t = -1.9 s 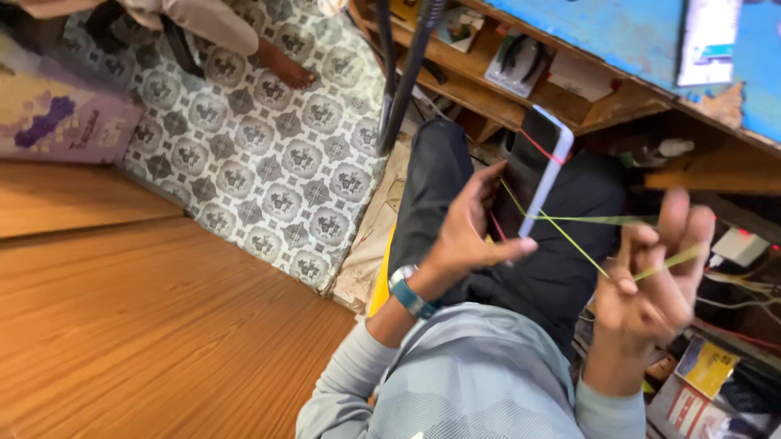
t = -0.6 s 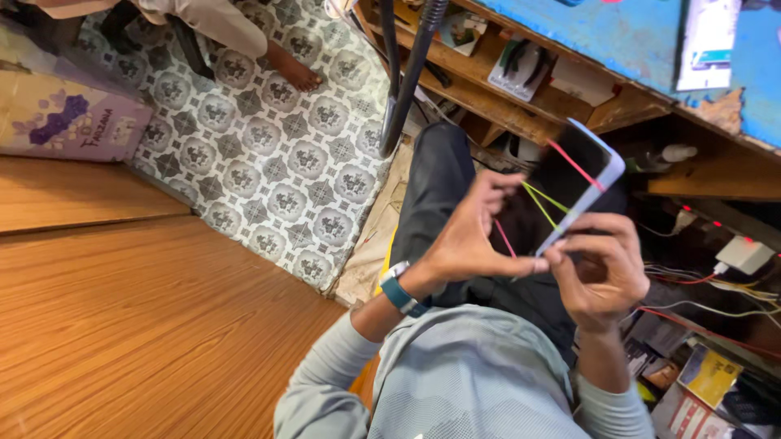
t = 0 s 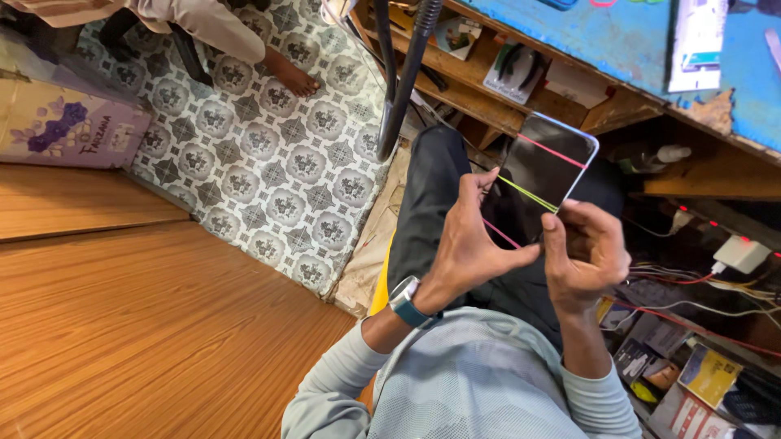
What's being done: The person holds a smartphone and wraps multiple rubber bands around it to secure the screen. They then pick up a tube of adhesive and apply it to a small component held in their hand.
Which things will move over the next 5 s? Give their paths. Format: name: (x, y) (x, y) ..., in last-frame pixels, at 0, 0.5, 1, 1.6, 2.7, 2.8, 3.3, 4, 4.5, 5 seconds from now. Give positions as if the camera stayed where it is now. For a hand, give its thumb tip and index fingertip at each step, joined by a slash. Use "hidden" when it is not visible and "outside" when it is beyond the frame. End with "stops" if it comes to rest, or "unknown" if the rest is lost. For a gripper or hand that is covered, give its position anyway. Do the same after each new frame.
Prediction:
smartphone: (537, 185) (536, 195) (550, 189) (554, 204) (557, 213) (541, 222) (483, 193) (464, 183) stops
yellow-green rubber band: (527, 194) (536, 195) (552, 192) (553, 209) (547, 223) (536, 226) (484, 202) (468, 192) stops
left hand: (539, 244)/(493, 173) (550, 240)/(506, 189) (567, 245)/(516, 195) (530, 243)/(502, 204) (486, 216)/(513, 183) (457, 194)/(505, 187) (423, 165)/(485, 139) (408, 154)/(479, 141) (412, 153)/(473, 126) (417, 157)/(478, 146)
right hand: (554, 213)/(570, 210) (586, 205)/(565, 189) (582, 196)/(572, 187) (649, 233)/(606, 214) (629, 205)/(624, 161) (599, 202)/(584, 175) (516, 247)/(523, 219) (523, 236)/(528, 215) (503, 225)/(502, 223) (507, 229)/(495, 228)

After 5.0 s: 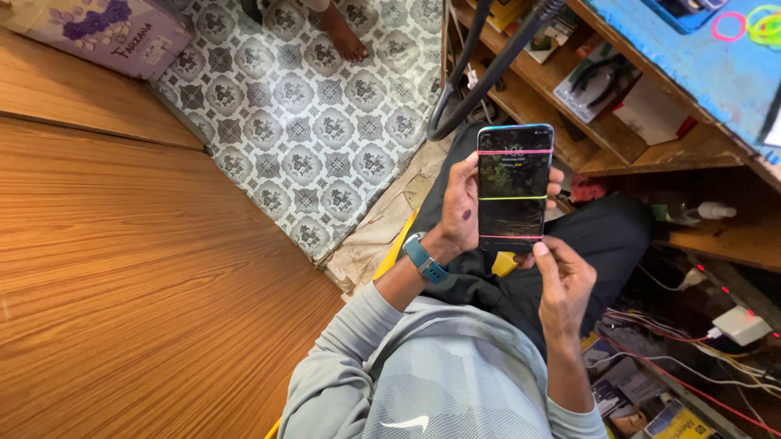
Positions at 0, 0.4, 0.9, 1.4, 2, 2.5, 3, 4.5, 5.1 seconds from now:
smartphone: (512, 188) (512, 187) (518, 187) (524, 199) (524, 190) (523, 196) (515, 191) outside outside
yellow-green rubber band: (512, 198) (512, 197) (518, 197) (524, 206) (527, 203) (526, 209) (520, 205) outside hidden
left hand: (476, 151)/(540, 157) (469, 143)/(541, 153) (472, 141)/(547, 149) (483, 150)/(554, 162) (484, 155)/(521, 137) (479, 164)/(518, 145) (470, 159)/(506, 138) outside outside
right hand: (540, 246)/(527, 242) (545, 248)/(525, 245) (570, 238)/(570, 214) (579, 206)/(569, 202) (519, 235)/(570, 182) (495, 222)/(562, 185) (488, 225)/(562, 187) (605, 247)/(615, 231) (586, 305)/(592, 284)

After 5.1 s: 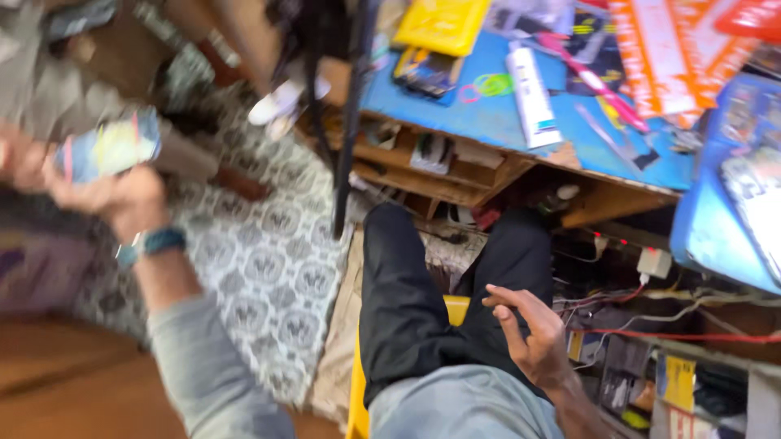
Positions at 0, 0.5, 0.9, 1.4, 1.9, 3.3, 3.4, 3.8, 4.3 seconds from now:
white and teal adhesive tube: (531, 95) (531, 95) (531, 95) (527, 198) (490, 215) (519, 250) (515, 254) (504, 257) (495, 280)
pink cloth rag: (487, 217) (487, 217) (487, 217) hidden hidden (527, 241) (522, 241) (528, 243) (511, 255)
right hand: (501, 304)/(495, 285) (529, 268)/(533, 255) (528, 147)/(562, 117) (547, 223)/(535, 212) (484, 201)/(507, 184) (550, 234)/(534, 231) (549, 236)/(533, 233) (558, 222)/(534, 208) (536, 251)/(518, 240)

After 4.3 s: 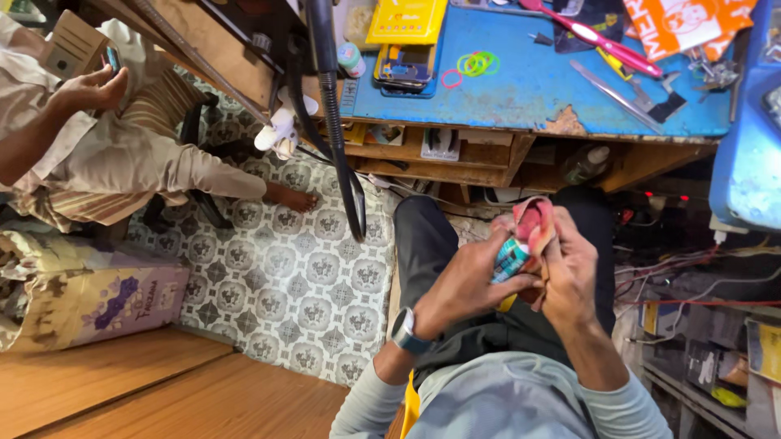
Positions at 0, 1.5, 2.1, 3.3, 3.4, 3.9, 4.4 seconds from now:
white and teal adhesive tube: (509, 260) (508, 254) (498, 245) (473, 215) (479, 218) stops
pink cloth rag: (533, 228) (534, 221) (529, 171) hidden hidden hidden hidden
small black pin cap: (542, 39) (542, 39) (542, 39) (552, 193) (558, 199) (549, 208) (553, 209)
left hand: (538, 284)/(525, 239) (532, 261)/(519, 230) (493, 223)/(525, 229) (490, 229)/(470, 187) (495, 232)/(477, 190) (499, 239)/(484, 194) (497, 239)/(482, 196)
right hand: (546, 223)/(527, 214) (548, 239)/(534, 223) (556, 138)/(554, 128) (550, 191)/(550, 186) (556, 199)/(555, 188) (551, 211)/(551, 197) (552, 211)/(553, 198)

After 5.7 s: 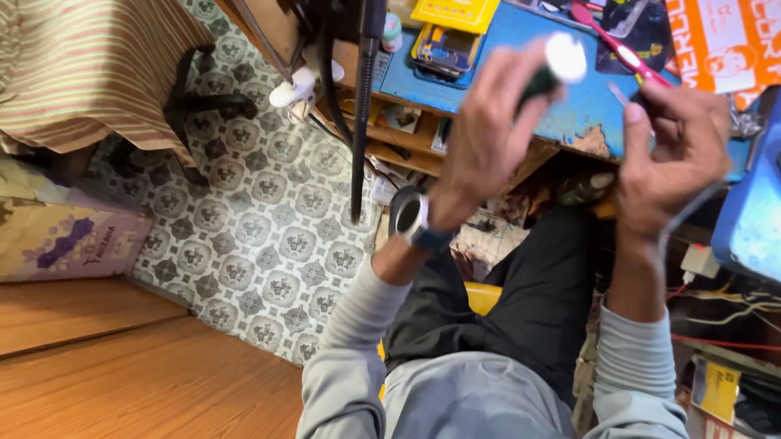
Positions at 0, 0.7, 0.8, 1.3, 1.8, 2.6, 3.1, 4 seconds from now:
white and teal adhesive tube: (547, 71) (502, 226) (503, 226) (502, 224) (501, 228) (500, 228) (502, 228) (567, 76)
small black pin cap: (639, 100) (572, 223) (570, 224) (561, 227) (564, 223) (565, 225) (562, 226) hidden
left hand: (557, 98)/(557, 39) (508, 244)/(518, 201) (510, 244)/(520, 202) (506, 241)/(520, 200) (507, 245)/(517, 199) (509, 248)/(517, 200) (510, 248)/(513, 197) (545, 100)/(570, 54)
right hand: (634, 105)/(654, 85) (571, 222)/(573, 212) (569, 223)/(570, 213) (563, 227)/(568, 220) (561, 225)/(558, 216) (562, 222)/(561, 210) (558, 226)/(559, 212) (698, 241)/(722, 228)

